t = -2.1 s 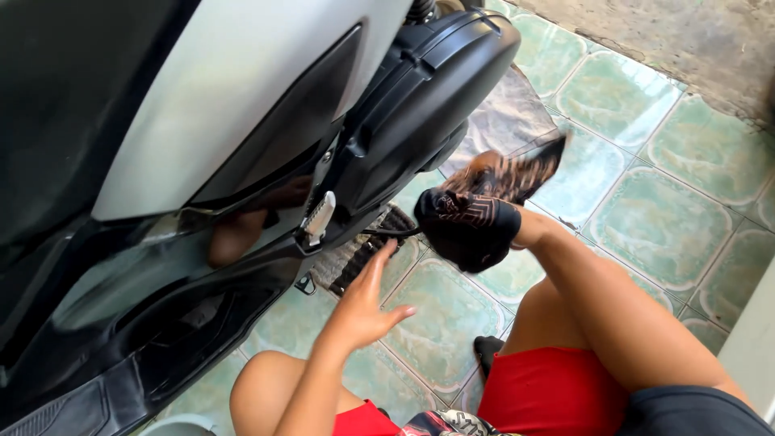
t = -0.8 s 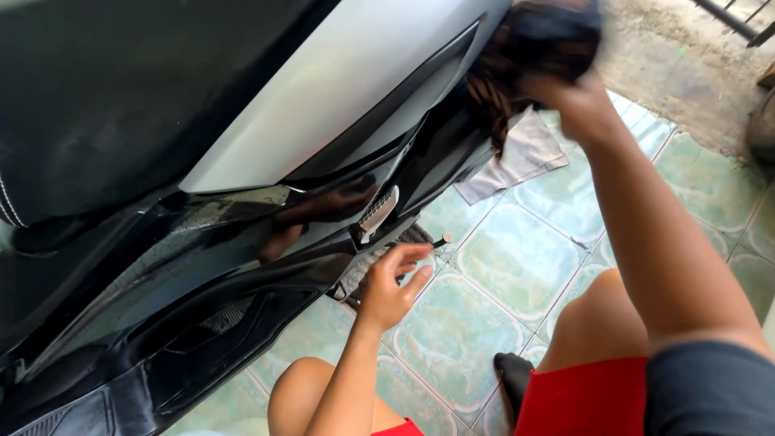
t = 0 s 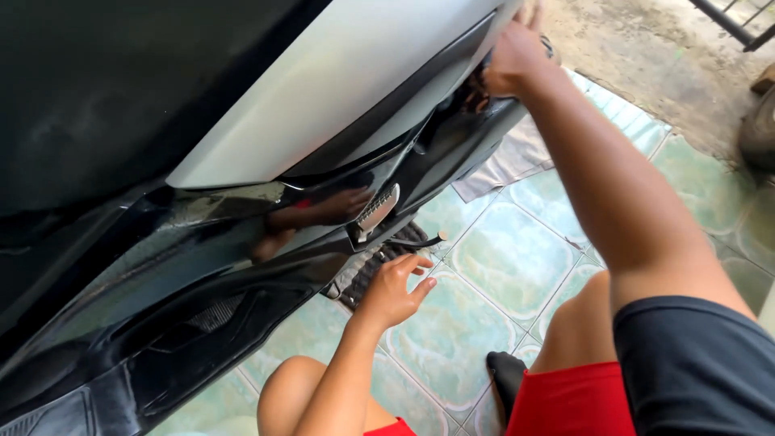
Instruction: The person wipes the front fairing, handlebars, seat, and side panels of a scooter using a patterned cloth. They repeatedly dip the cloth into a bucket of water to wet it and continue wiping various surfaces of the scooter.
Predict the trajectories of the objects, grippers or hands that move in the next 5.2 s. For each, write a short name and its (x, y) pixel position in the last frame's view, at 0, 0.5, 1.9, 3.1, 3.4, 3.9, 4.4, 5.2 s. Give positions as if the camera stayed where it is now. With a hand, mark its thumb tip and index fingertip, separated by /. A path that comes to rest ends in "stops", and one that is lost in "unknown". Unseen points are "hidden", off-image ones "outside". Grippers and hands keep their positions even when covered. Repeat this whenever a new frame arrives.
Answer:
black cloth with brown pattern: (487, 82) (531, 75) (520, 80) (545, 79) (509, 121) (527, 107) (476, 187) (507, 161)
left hand: (436, 284)/(430, 271) (433, 285)/(428, 271) (443, 293)/(442, 274) (428, 318)/(419, 286) (429, 323)/(419, 290) (424, 328)/(417, 292) (421, 327)/(411, 293) (430, 317)/(422, 284)
right hand: (480, 90)/(476, 23) (481, 120)/(489, 62) (530, 71)/(548, 57) (526, 68)/(538, 36) (455, 150)/(461, 112) (523, 114)/(540, 83) (468, 184)/(488, 162) (506, 152)/(513, 131)

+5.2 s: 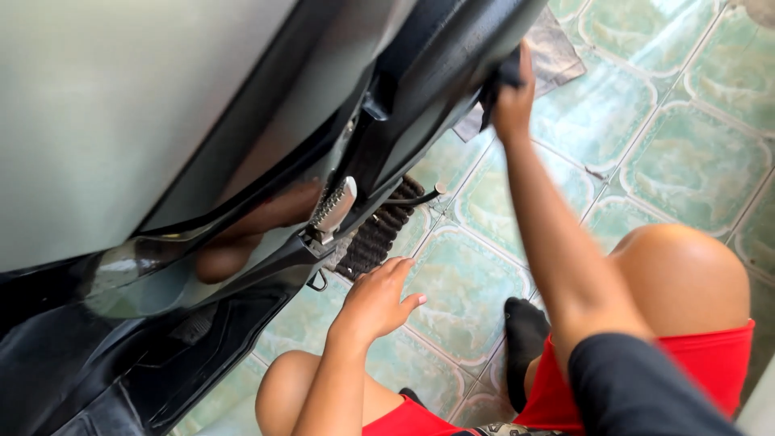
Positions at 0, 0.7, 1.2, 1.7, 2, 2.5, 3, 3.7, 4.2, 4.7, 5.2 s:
black cloth with brown pattern: (500, 82) (349, 208) (450, 68) outside outside hidden hidden hidden hidden hidden hidden
left hand: (421, 297)/(408, 258) (402, 305)/(380, 287) (400, 313)/(380, 270) (418, 290)/(410, 260) (430, 341)/(424, 309) unknown
right hand: (498, 71)/(506, 38) (339, 238)/(335, 214) (398, 130)/(396, 76) outside outside unknown

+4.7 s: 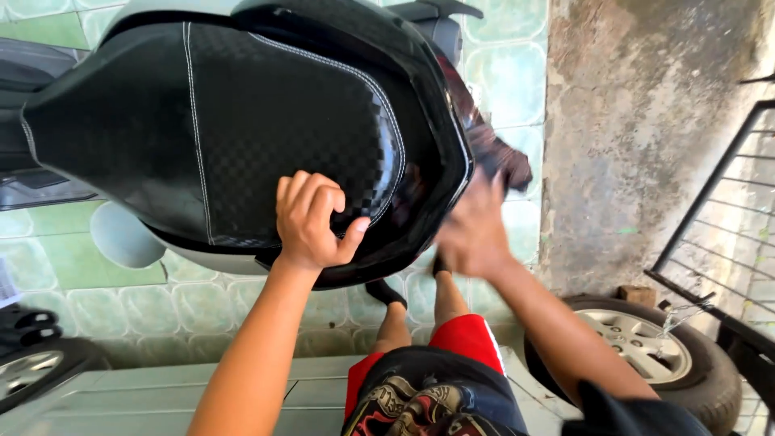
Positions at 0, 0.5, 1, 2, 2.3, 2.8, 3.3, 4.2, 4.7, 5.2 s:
black cloth with brown pattern: (496, 157) (455, 211) (423, 253) (391, 260) (384, 262) (468, 187) (446, 228) (485, 143) (493, 137) (491, 117)
left hand: (372, 218)/(339, 211) (385, 220)/(349, 212) (379, 216)/(350, 217) (392, 218)/(362, 209) (381, 218)/(349, 206) (373, 224)/(357, 211) (361, 222)/(340, 208) (382, 215)/(355, 211) (369, 216)/(339, 209) (209, 270)/(191, 258)
right hand: (443, 241)/(424, 220) (436, 99)/(418, 75) (381, 282)/(386, 256) (477, 140)/(440, 125) (361, 279)/(365, 270) (447, 212)/(435, 183) (412, 249)/(414, 223) (470, 177)/(469, 160) (483, 165)/(490, 148) (492, 128)/(492, 131)

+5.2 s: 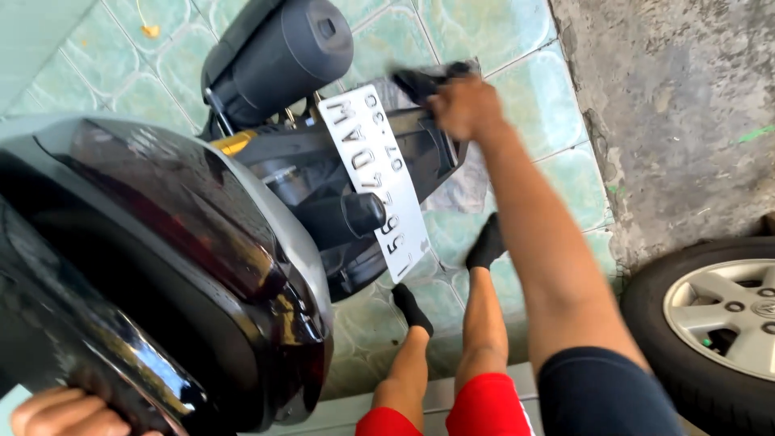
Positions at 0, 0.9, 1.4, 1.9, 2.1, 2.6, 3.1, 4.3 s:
black cloth with brown pattern: (430, 85) (382, 160) (27, 155) outside outside outside outside outside
left hand: (133, 427)/(109, 422) (140, 427)/(117, 414) outside/(84, 409) (61, 427)/outside outside outside outside outside
right hand: (435, 101)/(442, 102) (410, 235)/(385, 200) (74, 260)/(62, 232) outside outside outside outside outside

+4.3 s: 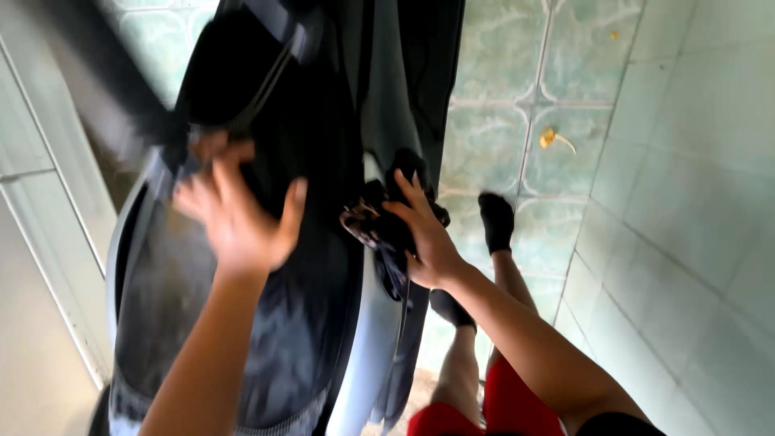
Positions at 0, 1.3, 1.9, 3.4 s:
black cloth with brown pattern: (387, 220) (407, 48) (417, 149) (363, 375)
left hand: (300, 182)/(240, 152) (301, 177)/(273, 163) (289, 180)/(260, 161) outside
right hand: (384, 239)/(386, 202) (399, 87)/(399, 71) (406, 194)/(400, 183) (346, 404)/(345, 406)

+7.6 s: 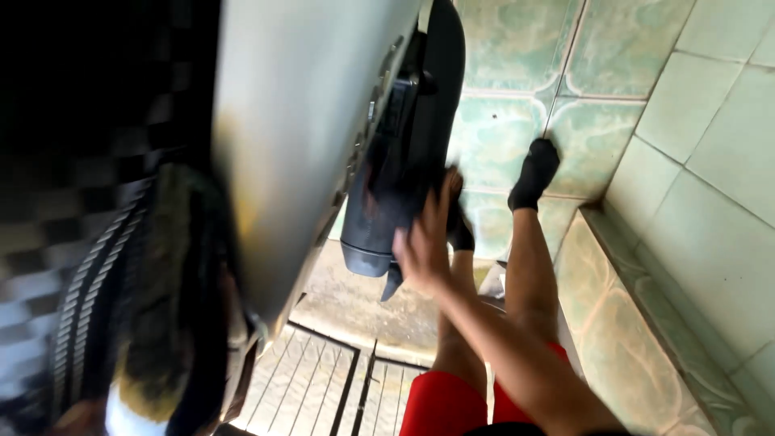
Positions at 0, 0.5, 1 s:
black cloth with brown pattern: (414, 203) (399, 150) (371, 238)
right hand: (402, 224)/(407, 179) (386, 179)/(371, 129) (360, 273)/(343, 250)

